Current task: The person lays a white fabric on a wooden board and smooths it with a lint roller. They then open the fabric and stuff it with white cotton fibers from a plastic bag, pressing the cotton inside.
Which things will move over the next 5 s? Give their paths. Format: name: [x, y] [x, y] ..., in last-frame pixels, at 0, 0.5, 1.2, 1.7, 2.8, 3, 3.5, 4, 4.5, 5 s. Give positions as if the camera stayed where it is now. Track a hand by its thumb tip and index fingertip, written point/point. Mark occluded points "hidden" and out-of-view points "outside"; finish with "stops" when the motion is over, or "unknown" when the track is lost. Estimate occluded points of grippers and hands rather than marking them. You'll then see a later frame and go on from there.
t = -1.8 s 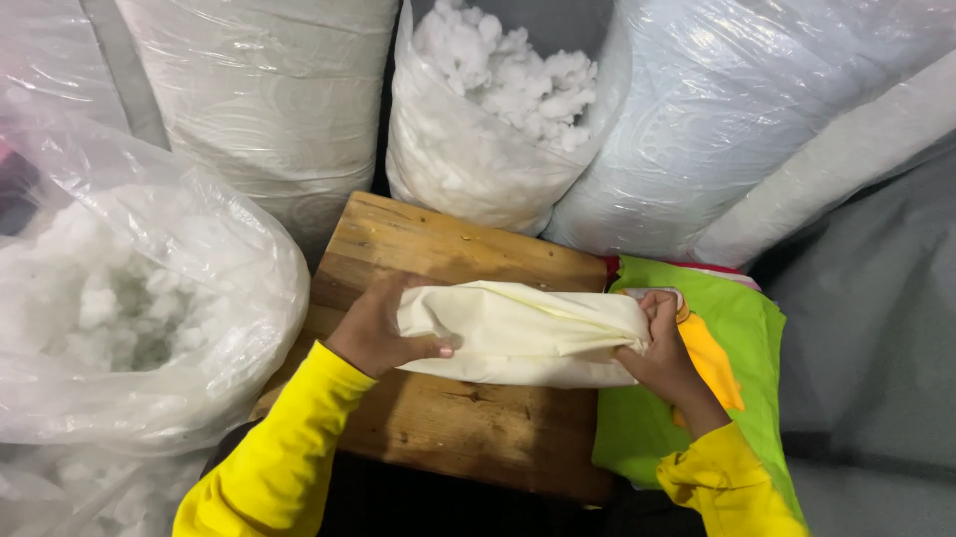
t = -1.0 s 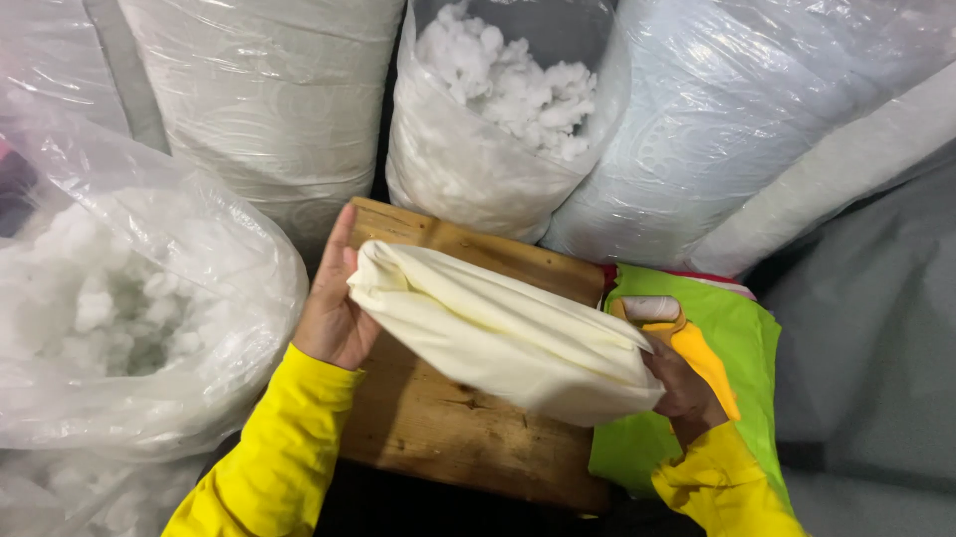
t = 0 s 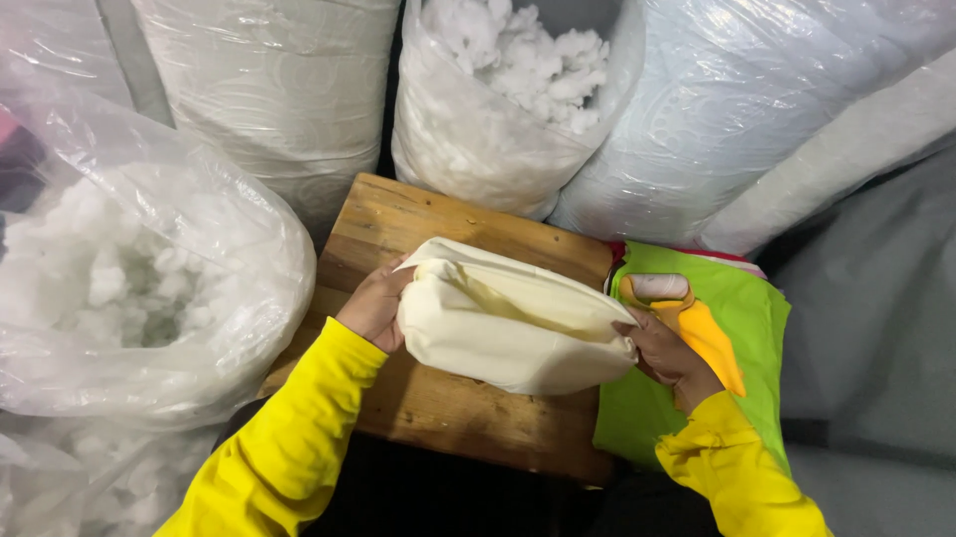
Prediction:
cream fabric pillow cover: [515, 319] [519, 318] [511, 322] [483, 332] [454, 313] [428, 317] [363, 330] stops
clear plastic bag of cotton stuffing: [142, 273] [142, 273] [142, 273] [142, 273] [142, 273] [142, 273] [142, 273] [142, 273] [167, 291] [208, 258]
left hand: [426, 265]/[434, 255] [410, 270]/[421, 240] [461, 321]/[460, 301] [387, 346]/[413, 288] [406, 302]/[416, 266] [408, 303]/[415, 267] [350, 295]/[355, 296] [169, 261]/[98, 237] [152, 290]/[63, 298] [101, 281]/[0, 276]
right hand: [611, 325]/[596, 310] [637, 301]/[632, 272] [570, 358]/[579, 308] [558, 382]/[553, 327] [524, 346]/[523, 310] [447, 321]/[440, 296] [253, 237]/[215, 204] [262, 279]/[270, 225] [335, 261]/[333, 263] [357, 172]/[349, 202]

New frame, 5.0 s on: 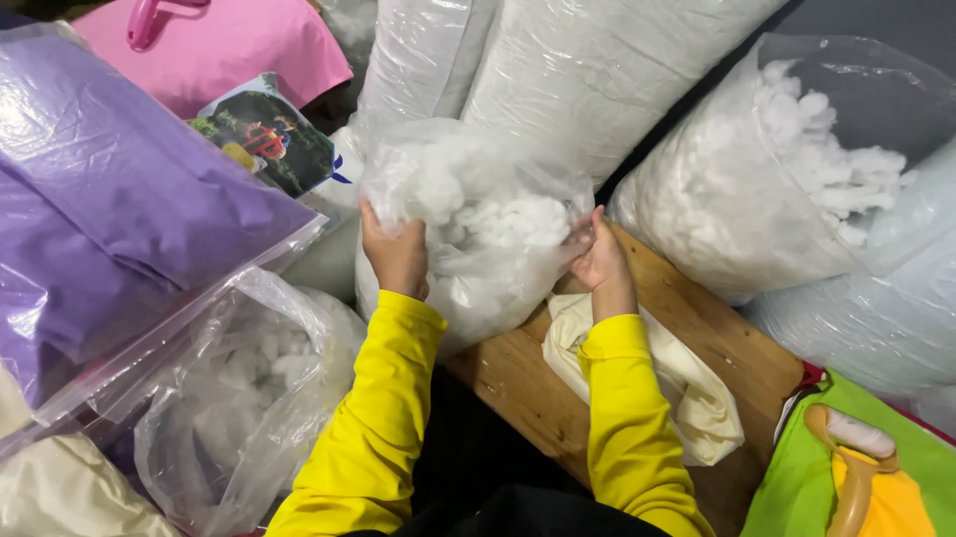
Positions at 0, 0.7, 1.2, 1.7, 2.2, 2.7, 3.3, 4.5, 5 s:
handful of white cotton stuffing: hidden hidden [514, 241] [604, 221] [726, 373] [635, 391] [675, 403] [636, 418] [648, 414]
left hand: [419, 224]/[359, 194] [440, 229]/[410, 181] [463, 198]/[439, 159] [589, 291]/[577, 256] [667, 415]/[713, 373] [620, 401]/[619, 372] [639, 424]/[682, 382] [610, 409]/[632, 387] [605, 403]/[629, 381]
right hand: [602, 203]/[581, 224] [495, 325]/[470, 253] [503, 270]/[503, 254] [591, 265]/[620, 233] [667, 377]/[709, 373] [647, 411]/[651, 400] [680, 451]/[682, 422] [658, 449]/[658, 412] [666, 443]/[683, 420]

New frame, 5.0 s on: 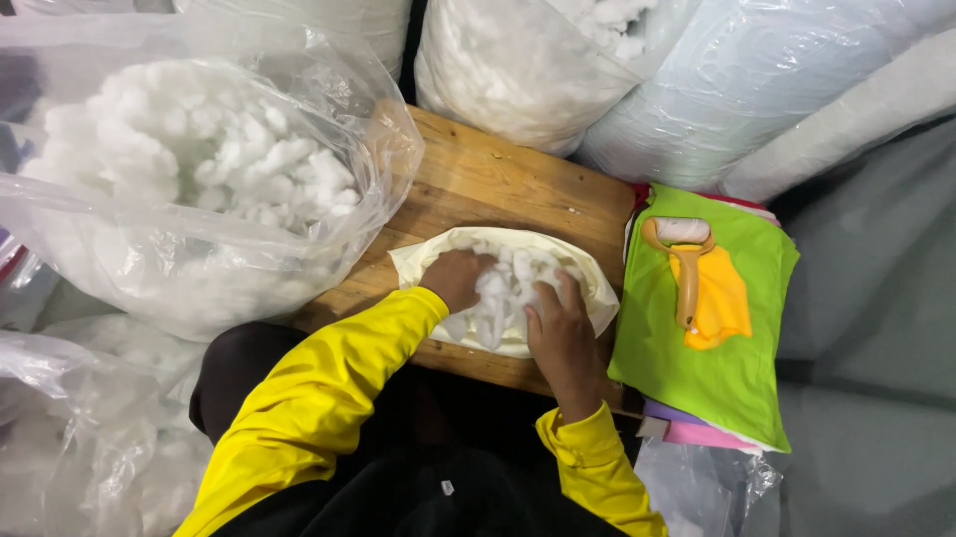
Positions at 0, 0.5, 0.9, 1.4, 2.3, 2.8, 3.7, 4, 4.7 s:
handful of white cotton stuffing: [511, 289] [515, 290] [500, 271] [466, 265] [489, 252] [470, 244] [486, 257] [498, 269] [482, 264]
left hand: [476, 294]/[492, 265] [490, 293]/[508, 257] [487, 263]/[497, 235] [470, 247]/[482, 229] [480, 236]/[487, 224] [445, 216]/[455, 201] [484, 226]/[490, 213] [495, 251]/[502, 248] [458, 216]/[462, 201]
right hand: [526, 311]/[534, 284] [491, 325]/[503, 284] [547, 288]/[547, 277] [466, 306]/[479, 294] [463, 291]/[473, 275] [490, 286]/[528, 254] [471, 297]/[528, 257] [495, 276]/[505, 271] [531, 263]/[524, 255]

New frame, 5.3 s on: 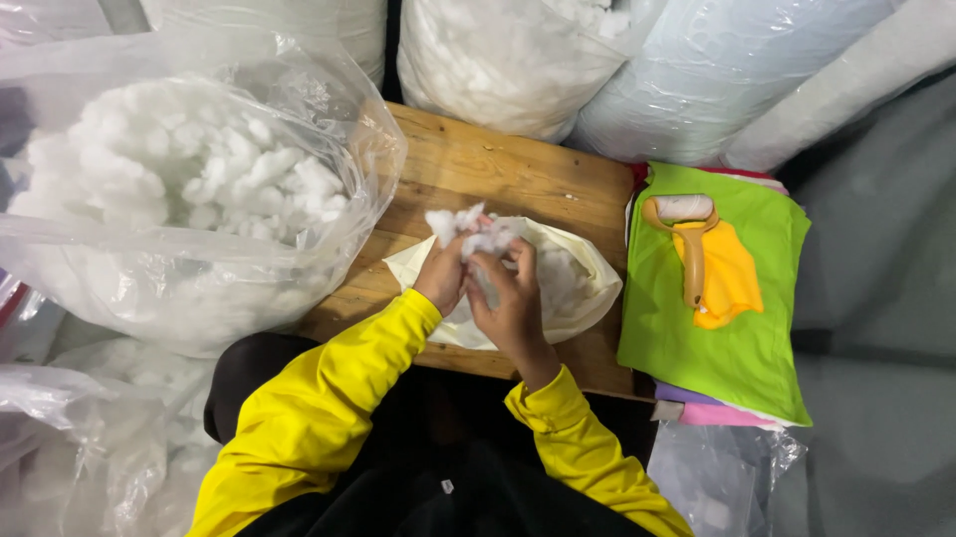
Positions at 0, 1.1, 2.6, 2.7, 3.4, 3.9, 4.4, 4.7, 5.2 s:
handful of white cotton stuffing: [485, 246] [508, 281] [515, 270] [507, 272] [517, 267] [517, 267] [532, 284] [496, 283] [513, 285]
left hand: [481, 231]/[488, 216] [480, 274]/[462, 267] [483, 307]/[502, 253] [470, 291]/[495, 257] [432, 248]/[424, 254] [424, 231]/[422, 223] [457, 261]/[473, 251] [449, 258]/[455, 244] [502, 295]/[509, 275]
right hand: [467, 279]/[475, 257] [550, 280]/[558, 283] [498, 306]/[490, 289] [511, 295]/[505, 278] [636, 274]/[636, 263] [645, 292]/[638, 281] [454, 309]/[440, 296] [507, 298]/[497, 292] [536, 288]/[526, 295]

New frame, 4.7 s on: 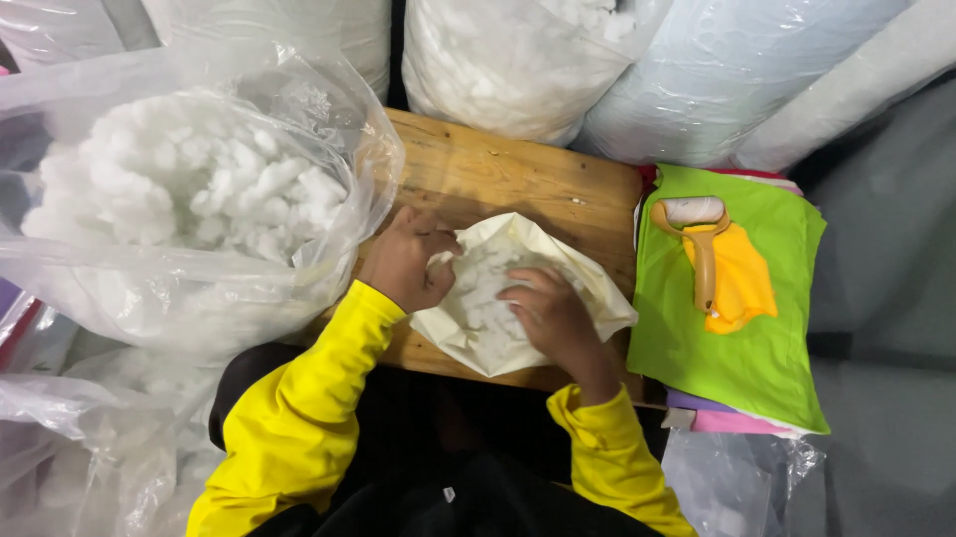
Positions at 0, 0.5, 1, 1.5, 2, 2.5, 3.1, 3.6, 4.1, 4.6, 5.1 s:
cream fabric pillow cover: [515, 292] [513, 287] [513, 287] [513, 287] [513, 287] [513, 287] [513, 287] [513, 287] [513, 287] [517, 293] [528, 271]
handful of white cotton stuffing: [500, 291] [518, 291] [522, 281] [513, 281] [520, 283] [514, 283] [516, 290] [515, 282] [516, 290] [492, 279] [492, 279]
left hand: [452, 268]/[458, 254] [507, 301]/[514, 281] [480, 303]/[515, 252] [490, 291]/[497, 282] [506, 340]/[517, 309] [491, 306]/[496, 291] [498, 324]/[507, 315] [489, 329]/[490, 310] [492, 314]/[502, 291] [452, 251]/[428, 272] [456, 228]/[458, 186]
right hand: [511, 306]/[501, 301] [542, 294]/[532, 302] [490, 339]/[490, 317] [508, 298]/[505, 277] [538, 313]/[531, 294] [519, 332]/[512, 320] [544, 310]/[537, 287] [509, 330]/[508, 327] [547, 300]/[547, 278] [633, 291]/[628, 301] [649, 274]/[621, 271]

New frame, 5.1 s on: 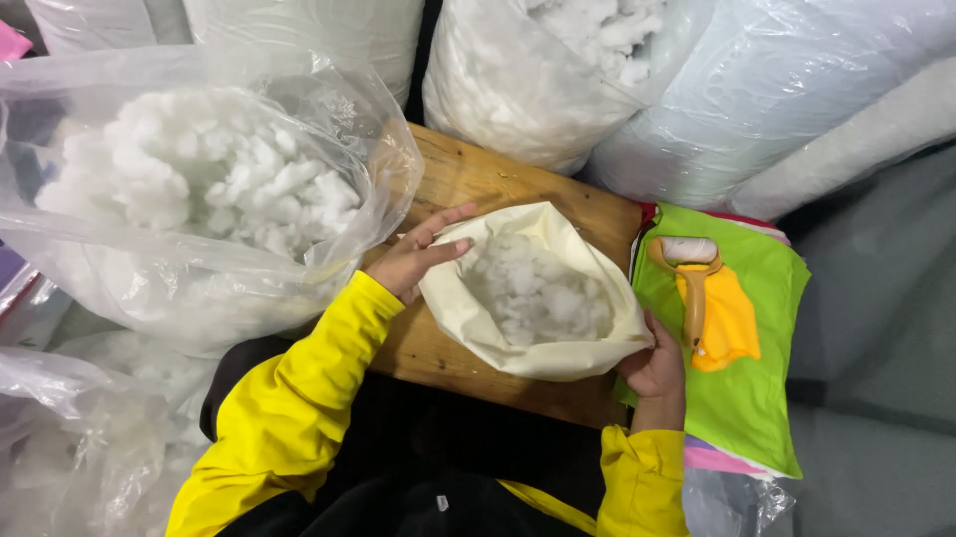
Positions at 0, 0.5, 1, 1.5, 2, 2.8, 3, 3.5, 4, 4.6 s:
cream fabric pillow cover: [533, 294] [521, 283] [516, 297] [528, 286] [508, 300] [517, 305] [511, 315] [514, 308] [519, 298] [498, 313]
left hand: [470, 245]/[474, 205] [439, 234]/[452, 208] [471, 256]/[478, 243] [441, 256]/[457, 224] [468, 280]/[439, 251] [462, 301]/[470, 235] [461, 317]/[471, 246] [448, 256]/[469, 236] [451, 244]/[475, 220] [168, 253]/[87, 219]
right hand: [647, 307]/[620, 302] [617, 328]/[632, 305] [606, 313]/[630, 297] [628, 323]/[627, 304] [596, 318]/[616, 300] [630, 300]/[622, 304] [609, 309]/[607, 306] [540, 367]/[535, 273] [525, 332]/[540, 273] [196, 240]/[117, 183]

